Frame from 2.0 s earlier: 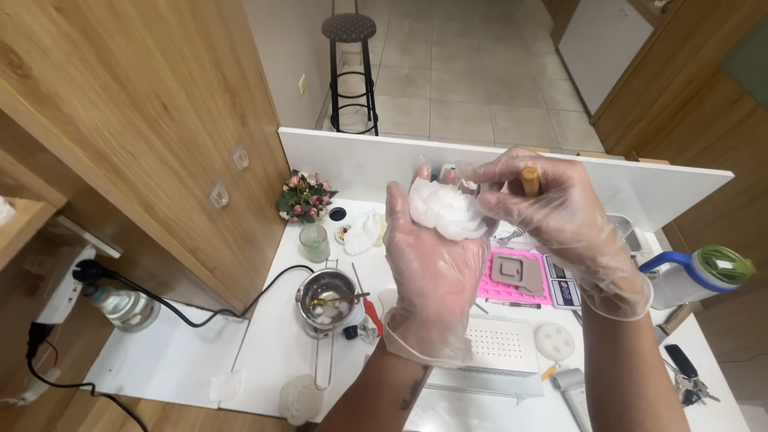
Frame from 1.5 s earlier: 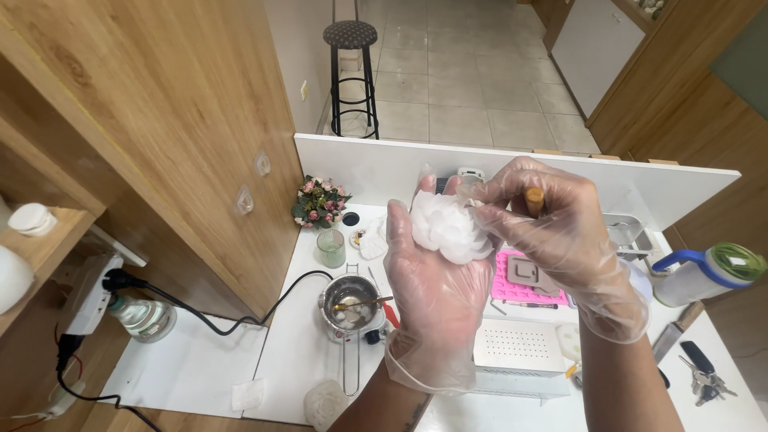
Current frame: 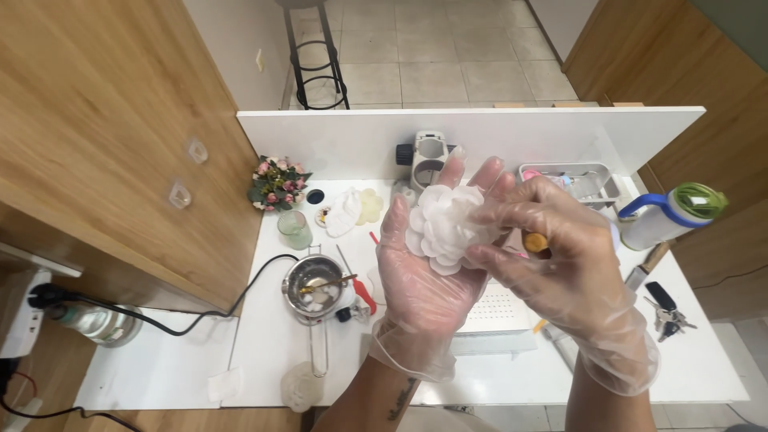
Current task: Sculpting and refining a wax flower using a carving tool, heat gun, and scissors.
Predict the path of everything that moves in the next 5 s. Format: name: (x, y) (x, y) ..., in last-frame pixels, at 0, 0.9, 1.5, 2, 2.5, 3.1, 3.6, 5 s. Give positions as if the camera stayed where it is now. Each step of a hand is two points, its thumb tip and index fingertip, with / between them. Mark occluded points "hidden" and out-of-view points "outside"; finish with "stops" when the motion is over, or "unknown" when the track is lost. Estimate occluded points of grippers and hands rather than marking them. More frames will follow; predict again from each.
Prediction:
white wax flower: (448, 226) (498, 269) (473, 311) (485, 320) stops
wooden-handled needle carving tool: (535, 242) (688, 243) (529, 289) (530, 282) (461, 333) (368, 403) hidden (365, 388)
black heat gun with red nozzle: outside outside outside outside outside outside outside (570, 384)
left hand: (392, 194)/(457, 154) (464, 247)/(510, 226) (461, 295)/(463, 294) (466, 308)/(452, 299) outside outside outside (550, 413)/(553, 397)
right hand: (472, 261)/(480, 212) (627, 240)/(614, 231) (504, 294)/(498, 305) (510, 282)/(510, 283) (517, 267)/(516, 263) (369, 403)/(376, 401) (333, 372)/(345, 364) (579, 331)/(612, 339)

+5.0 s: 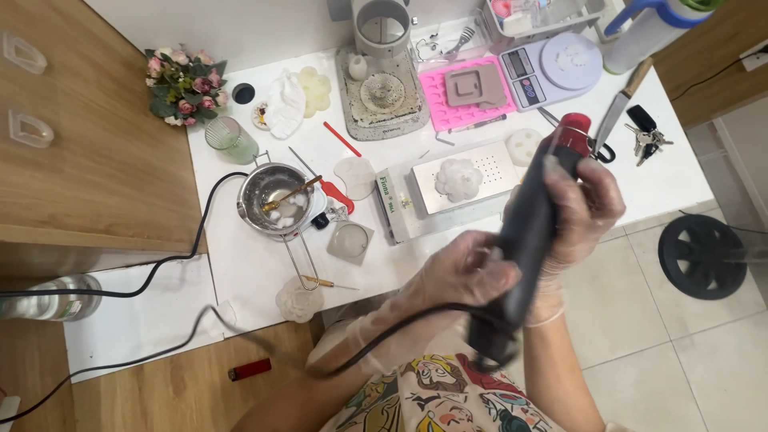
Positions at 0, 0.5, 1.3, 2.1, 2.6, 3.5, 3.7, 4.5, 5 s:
black heat gun with red nozzle: (528, 238) (469, 215) (504, 224) (501, 278) (491, 264) stops
left hand: (508, 271)/(511, 251) (411, 238)/(489, 259) (508, 335)/(490, 298) (416, 177)/(444, 162) (427, 175)/(455, 159) (426, 178)/(458, 167) (426, 178)/(459, 169) (366, 165)/(392, 149) (361, 174)/(387, 155)
right hand: (537, 176)/(573, 178) (513, 188)/(471, 147) (513, 185)/(494, 173) (478, 255)/(476, 242) (470, 243)/(463, 231) stops

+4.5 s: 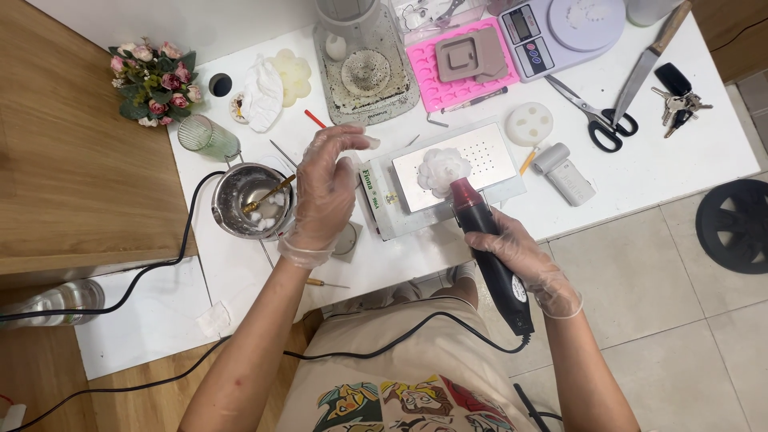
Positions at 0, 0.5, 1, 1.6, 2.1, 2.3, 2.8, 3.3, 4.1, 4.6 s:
black heat gun with red nozzle: (492, 257) (493, 258) (493, 257) (493, 258) (323, 248) (248, 273) outside outside (199, 423) (201, 431)
left hand: (342, 166)/(368, 148) (338, 176)/(365, 154) (339, 179)/(365, 159) (338, 180)/(362, 160) (301, 283)/(347, 236) (306, 306)/(309, 262) outside/(110, 388) outside/(145, 430) (222, 411)/outside (221, 404)/(178, 431)
right hand: (467, 239)/(466, 222) (467, 240)/(466, 223) (467, 238)/(465, 223) (465, 241)/(466, 222) (315, 280)/(307, 213) (248, 258)/(236, 214) (144, 388)/(104, 350) outside/(127, 412) (383, 347)/(378, 316) (353, 300)/(357, 293)

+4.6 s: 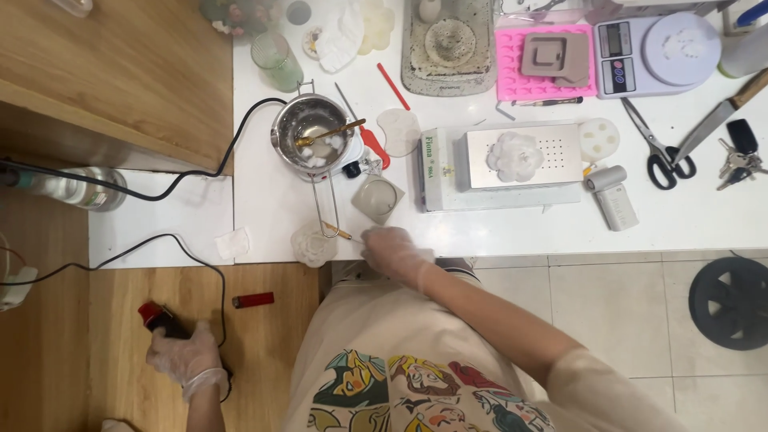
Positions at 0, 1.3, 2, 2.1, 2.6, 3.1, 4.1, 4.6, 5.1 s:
wooden-handled needle carving tool: (340, 232) (596, 208) (561, 185) (558, 183) (564, 178) (560, 172) (557, 163) stops
black heat gun with red nozzle: (180, 341) (298, 225) hidden hidden hidden hidden hidden hidden hidden
left hand: (204, 321)/(156, 337) (495, 151)/(514, 120) (505, 160)/(510, 140) (505, 160)/(509, 142) (506, 158)/(504, 140) (505, 154)/(501, 141) (508, 147)/(498, 136) (505, 143)/(490, 137) (507, 147)/(500, 136)
right hand: (363, 251)/(368, 246) (594, 203)/(564, 201) (560, 179)/(553, 187) (559, 177)/(552, 184) (562, 174)/(554, 177) (548, 171)/(546, 167) (549, 165)/(546, 161) (550, 167)/(544, 158) (540, 171)/(546, 160)

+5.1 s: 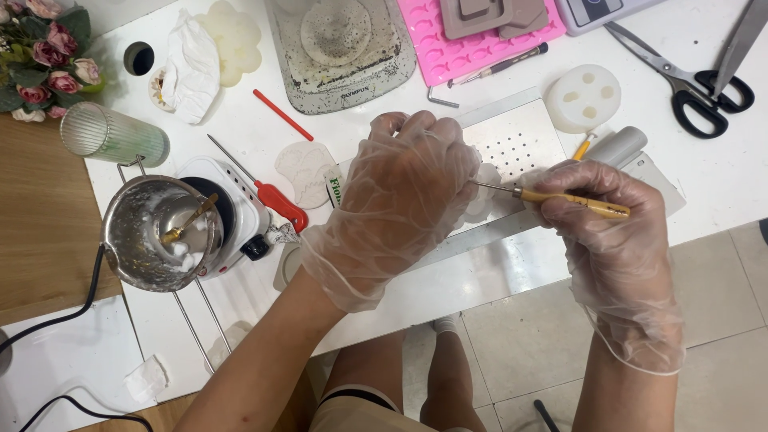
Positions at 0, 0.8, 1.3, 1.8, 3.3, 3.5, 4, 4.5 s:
wooden-handled needle carving tool: (566, 202) (562, 207) (562, 210) (563, 216) (561, 209) (561, 210) (562, 213) (563, 217)
left hand: (476, 186)/(459, 173) (468, 178)/(460, 168) (470, 173)/(450, 172) (454, 183)/(453, 176) (460, 169)/(445, 168) (455, 175)/(440, 175) (461, 187)/(458, 178) (467, 173)/(454, 176)
right hand: (544, 204)/(548, 182) (541, 215)/(547, 195) (531, 220)/(541, 200) (534, 229)/(541, 207) (540, 211)/(547, 198) (545, 205)/(549, 196) (538, 217)/(551, 204) (534, 218)/(543, 208)

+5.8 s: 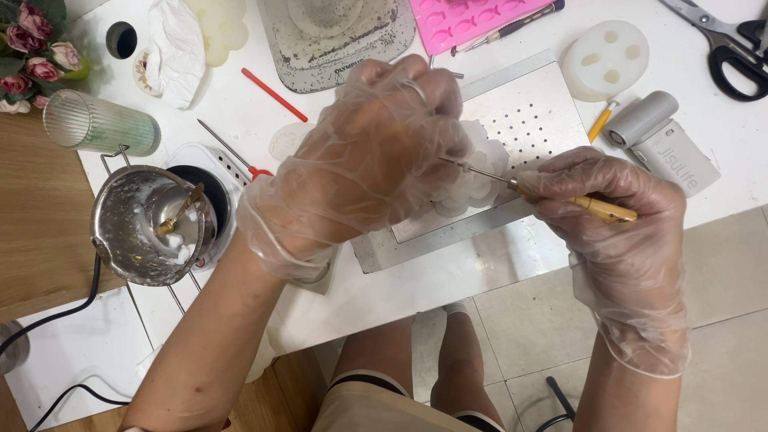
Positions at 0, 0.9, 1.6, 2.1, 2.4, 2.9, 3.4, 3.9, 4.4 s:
white wax flower: (468, 172) (468, 172) (468, 172) (468, 172) (468, 172) (468, 172) (468, 172) (421, 176) (421, 194)
wooden-handled needle carving tool: (569, 199) (619, 214) (605, 208) (600, 242) (591, 263) (605, 273) (659, 240) (502, 182) (630, 170)
left hand: (449, 170)/(455, 156) (474, 164)/(466, 159) (471, 171)/(464, 154) (470, 161)/(450, 163) (461, 168)/(448, 171) (462, 163)/(449, 167) (423, 172)/(438, 135) (390, 216)/(390, 204) (348, 258)/(351, 233)
right hand: (538, 204)/(551, 194) (607, 206)/(607, 202) (595, 202)/(599, 199) (571, 214)/(579, 217) (555, 227)/(565, 227) (573, 231)/(576, 236) (638, 246)/(653, 242) (456, 179)/(470, 149) (569, 190)/(591, 147)

